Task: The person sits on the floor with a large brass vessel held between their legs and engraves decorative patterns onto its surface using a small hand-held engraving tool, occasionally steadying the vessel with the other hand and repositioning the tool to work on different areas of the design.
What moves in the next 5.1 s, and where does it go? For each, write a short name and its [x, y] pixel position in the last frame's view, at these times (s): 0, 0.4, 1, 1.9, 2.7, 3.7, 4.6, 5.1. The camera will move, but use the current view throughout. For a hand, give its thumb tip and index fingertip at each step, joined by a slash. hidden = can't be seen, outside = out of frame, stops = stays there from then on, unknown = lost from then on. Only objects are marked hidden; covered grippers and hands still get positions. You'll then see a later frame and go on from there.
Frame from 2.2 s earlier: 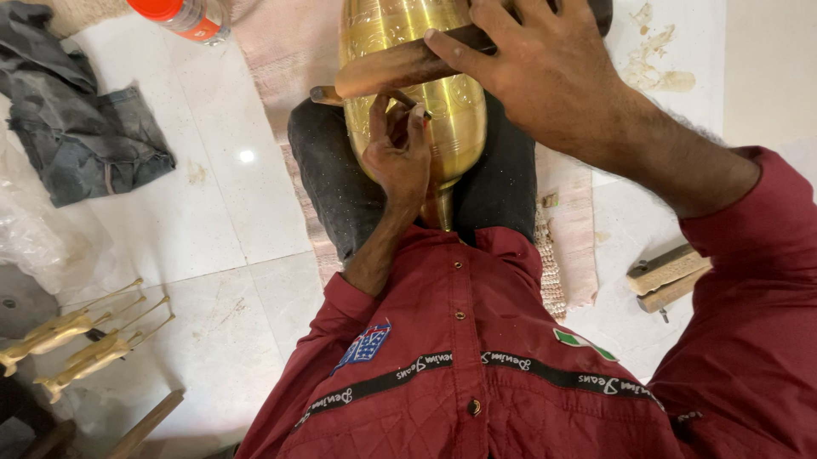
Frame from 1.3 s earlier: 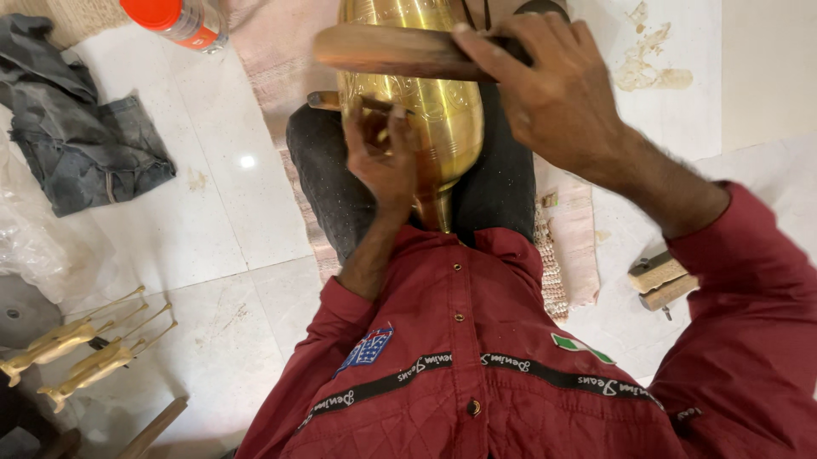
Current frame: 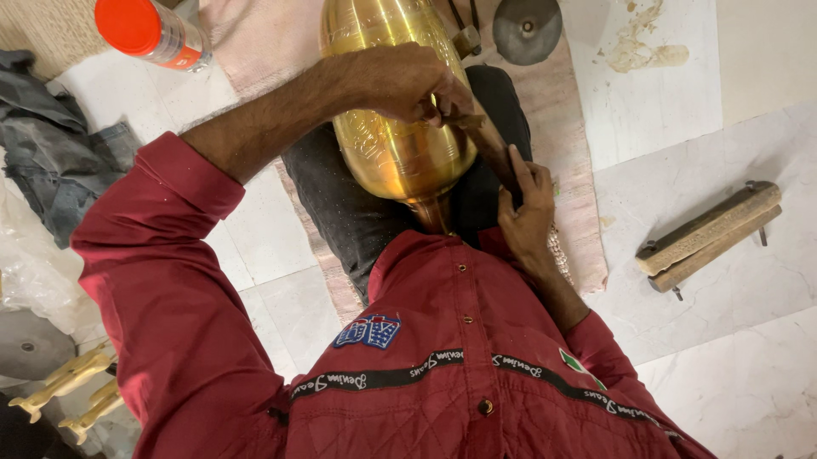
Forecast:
wooden mallet stick: [492, 147] [540, 160] [556, 142] [560, 70] [477, 43] [431, 19] [419, 31] [466, 64]
small engraving chisel: [465, 121] [463, 128] [465, 115] [455, 85] [430, 72] [402, 72] [385, 81] [290, 78]
left hand: [440, 122]/[475, 111] [437, 125]/[470, 119] [434, 113]/[466, 105] [426, 97]/[456, 77] [418, 91]/[430, 57] [406, 99]/[397, 59] [400, 102]/[377, 72] [314, 82]/[289, 66]
right hand: [505, 191]/[515, 146] [512, 180]/[545, 152] [520, 171]/[551, 137] [535, 129]/[552, 84] [535, 85]/[518, 31] [512, 33]/outside [491, 38]/[440, 6] [511, 102]/[491, 46]

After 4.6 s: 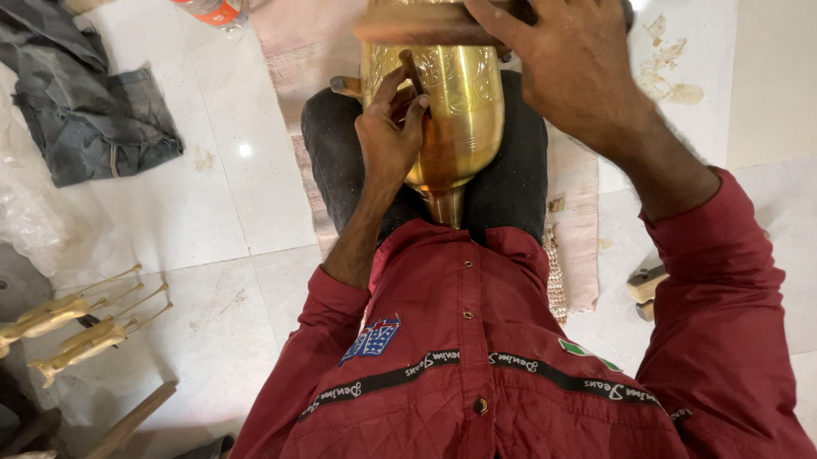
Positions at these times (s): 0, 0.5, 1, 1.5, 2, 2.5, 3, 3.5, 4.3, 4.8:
wooden mallet stick: [460, 24] [493, 70] [519, 110] [517, 107] [505, 146] [507, 159] [561, 155] [527, 152] [587, 151] [529, 124]
small engraving chisel: [412, 74] [320, 55] [337, 135] [346, 128] [481, 96] [493, 123] [493, 128] [490, 129] [490, 127] [488, 117]
left hand: [424, 97]/[406, 63] [343, 62]/[321, 42] [339, 128]/[352, 129] [350, 134]/[353, 130] [466, 104]/[485, 88] [470, 131]/[506, 112] [467, 131]/[499, 123] [466, 130]/[490, 125] [463, 130]/[494, 124] [466, 122]/[495, 106]
right hand: [527, 43]/[485, 2] [531, 114]/[520, 56] [483, 137]/[501, 121] [493, 119]/[496, 115] [505, 197]/[526, 153] [505, 204]/[525, 158] [518, 191]/[553, 161] [518, 186]/[548, 161] [527, 181]/[563, 152] [540, 169]/[564, 137]

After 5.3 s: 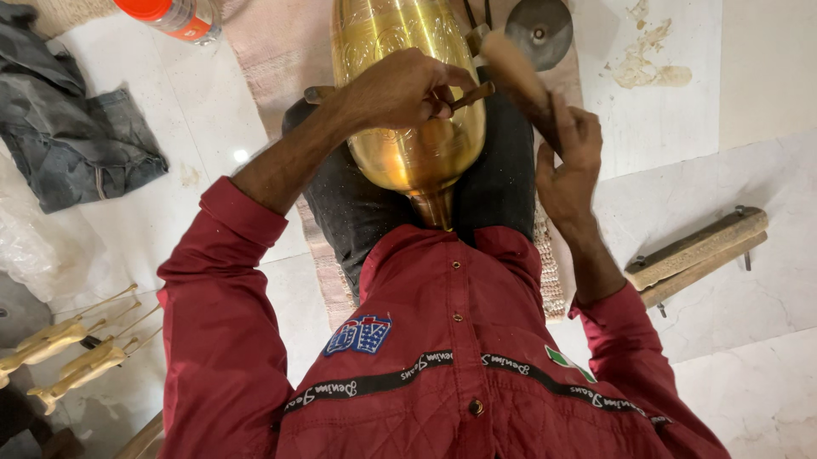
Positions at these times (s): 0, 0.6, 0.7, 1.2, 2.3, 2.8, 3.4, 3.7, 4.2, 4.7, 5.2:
wooden mallet stick: [526, 92] [561, 53] [512, 51] [488, 37] [443, 54] [481, 64] [500, 141] [503, 141] [525, 134] [572, 127] [533, 125]
small engraving chisel: [471, 97] [462, 82] [455, 80] [436, 75] [404, 92] [405, 81] [468, 122] [468, 126] [470, 125] [466, 122] [460, 119]
left hand: [439, 111]/[469, 90] [432, 96]/[460, 71] [436, 98]/[457, 67] [431, 103]/[434, 63] [415, 111]/[400, 82] [416, 97]/[408, 61] [444, 130]/[478, 108] [445, 134]/[476, 117] [443, 131]/[478, 115] [440, 127]/[472, 108] [425, 123]/[459, 105]
right hand: [541, 142]/[554, 95] [543, 111]/[560, 52] [549, 99]/[547, 48] [545, 74]/[521, 21] [509, 53]/[464, 21] [527, 117]/[517, 66] [507, 186]/[515, 142] [519, 186]/[528, 140] [518, 174]/[545, 139] [524, 168]/[548, 139] [524, 162]/[554, 124]

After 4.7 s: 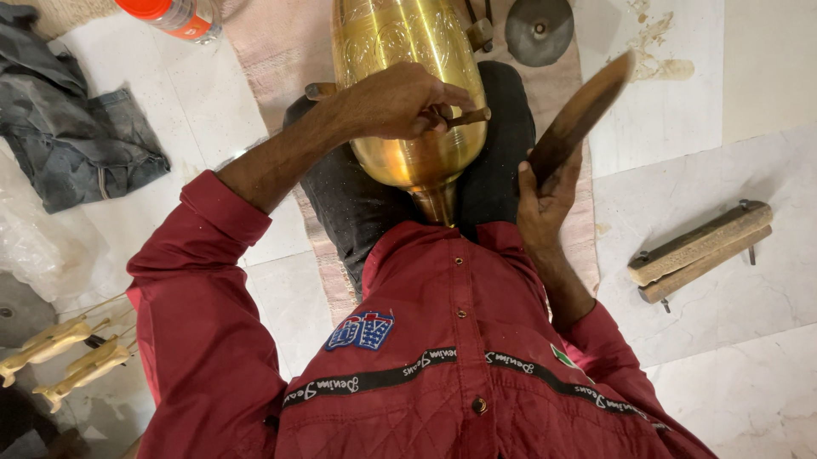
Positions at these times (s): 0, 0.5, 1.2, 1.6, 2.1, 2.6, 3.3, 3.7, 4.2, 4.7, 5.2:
wooden mallet stick: [573, 122] [535, 120] [538, 90] [544, 86] [496, 107] [506, 78] [531, 84] [504, 93] [512, 62] [548, 44] [539, 57]
small engraving chisel: [467, 119] [461, 116] [449, 112] [442, 112] [356, 84] [307, 123] [374, 90] [457, 64] [461, 61] stops
left hand: [441, 123]/[473, 105] [426, 120]/[460, 101] [422, 120]/[452, 95] [422, 131]/[440, 99] [367, 93]/[366, 69] [312, 111]/[302, 106] [400, 91]/[389, 63] [449, 91]/[461, 47] [452, 84]/[464, 36] [449, 84]/[457, 36] [453, 83]/[463, 41]
right hand: [526, 164]/[549, 134] [525, 157]/[556, 119] [527, 142]/[543, 99] [523, 139]/[538, 99] [517, 157]/[522, 100] [487, 80]/[481, 70] [512, 132]/[527, 86] [523, 143]/[529, 93] [540, 116]/[534, 64] [549, 97]/[556, 33] [547, 96]/[560, 31]

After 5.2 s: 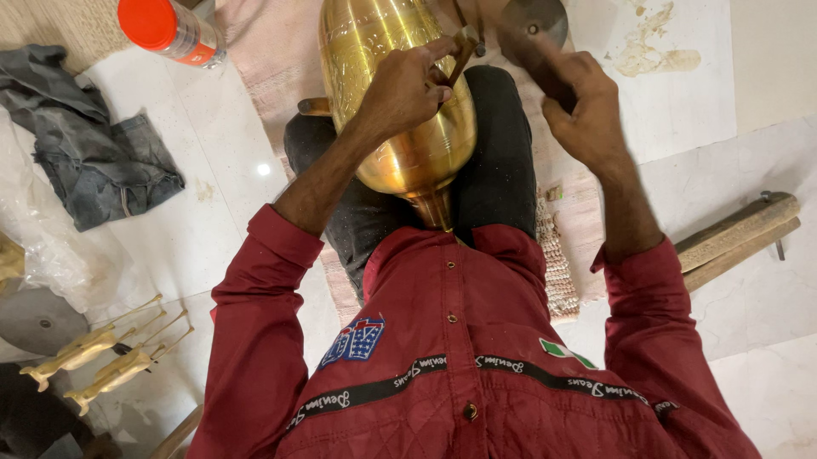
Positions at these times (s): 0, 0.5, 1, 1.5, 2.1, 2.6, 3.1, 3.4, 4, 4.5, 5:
wooden mallet stick: [534, 57] [515, 52] [532, 62] [559, 66] [552, 79] [567, 81] [547, 108] [544, 102] [522, 114] [537, 122] [560, 137]
small engraving chisel: [460, 64] [462, 66] [468, 73] [470, 76] [472, 82] [474, 88] [476, 93] [475, 96] [475, 107] [478, 111] [478, 117]
left hand: [451, 89]/[459, 47] [454, 92]/[464, 48] [452, 96]/[471, 56] [454, 101]/[473, 53] [455, 102]/[479, 66] [451, 107]/[475, 72] [447, 111]/[482, 82] [446, 113]/[480, 83] [453, 123]/[482, 93] [451, 127]/[480, 99] [452, 130]/[482, 109]
right hand: [545, 95]/[552, 31] [551, 107]/[546, 50] [546, 114]/[551, 56] [544, 123]/[561, 62] [546, 135]/[562, 77] [543, 143]/[568, 86] [541, 154]/[568, 101] [539, 161]/[559, 106] [534, 173]/[552, 126] [530, 181]/[556, 132] [532, 186]/[566, 140]

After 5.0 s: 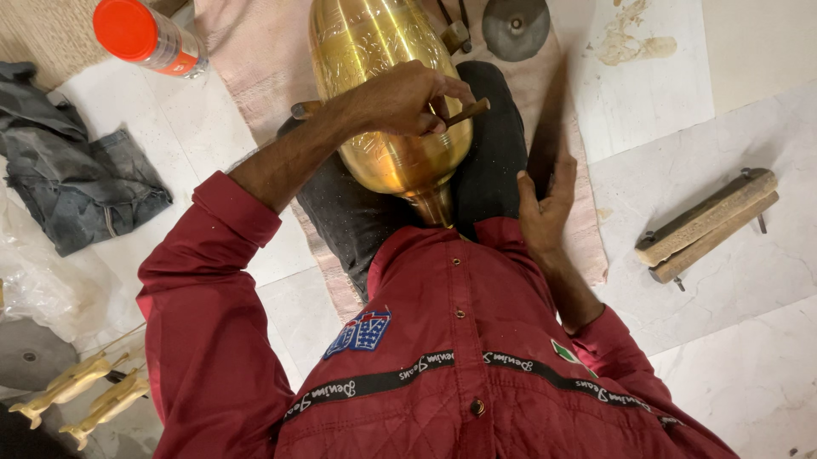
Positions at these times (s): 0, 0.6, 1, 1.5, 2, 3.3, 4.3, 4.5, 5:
wooden mallet stick: [549, 128] [543, 125] [560, 126] [547, 131] [548, 144] [550, 157] [493, 147] [496, 150] [496, 144]
small engraving chisel: [467, 113] [467, 119] [466, 122] [469, 121] [471, 125] [462, 141] [453, 148] stops
left hand: [442, 128]/[470, 105] [442, 133]/[471, 104] [440, 133]/[470, 110] [442, 132]/[472, 112] [445, 130]/[478, 113] [437, 144]/[468, 128] [432, 154]/[458, 134] stops
right hand: [525, 178]/[555, 131] [517, 182]/[552, 140] [517, 180]/[556, 143] [513, 179]/[540, 141] [519, 182]/[556, 141] [514, 183]/[540, 152] [509, 186]/[524, 157] [511, 184]/[532, 160] [509, 186]/[526, 155]

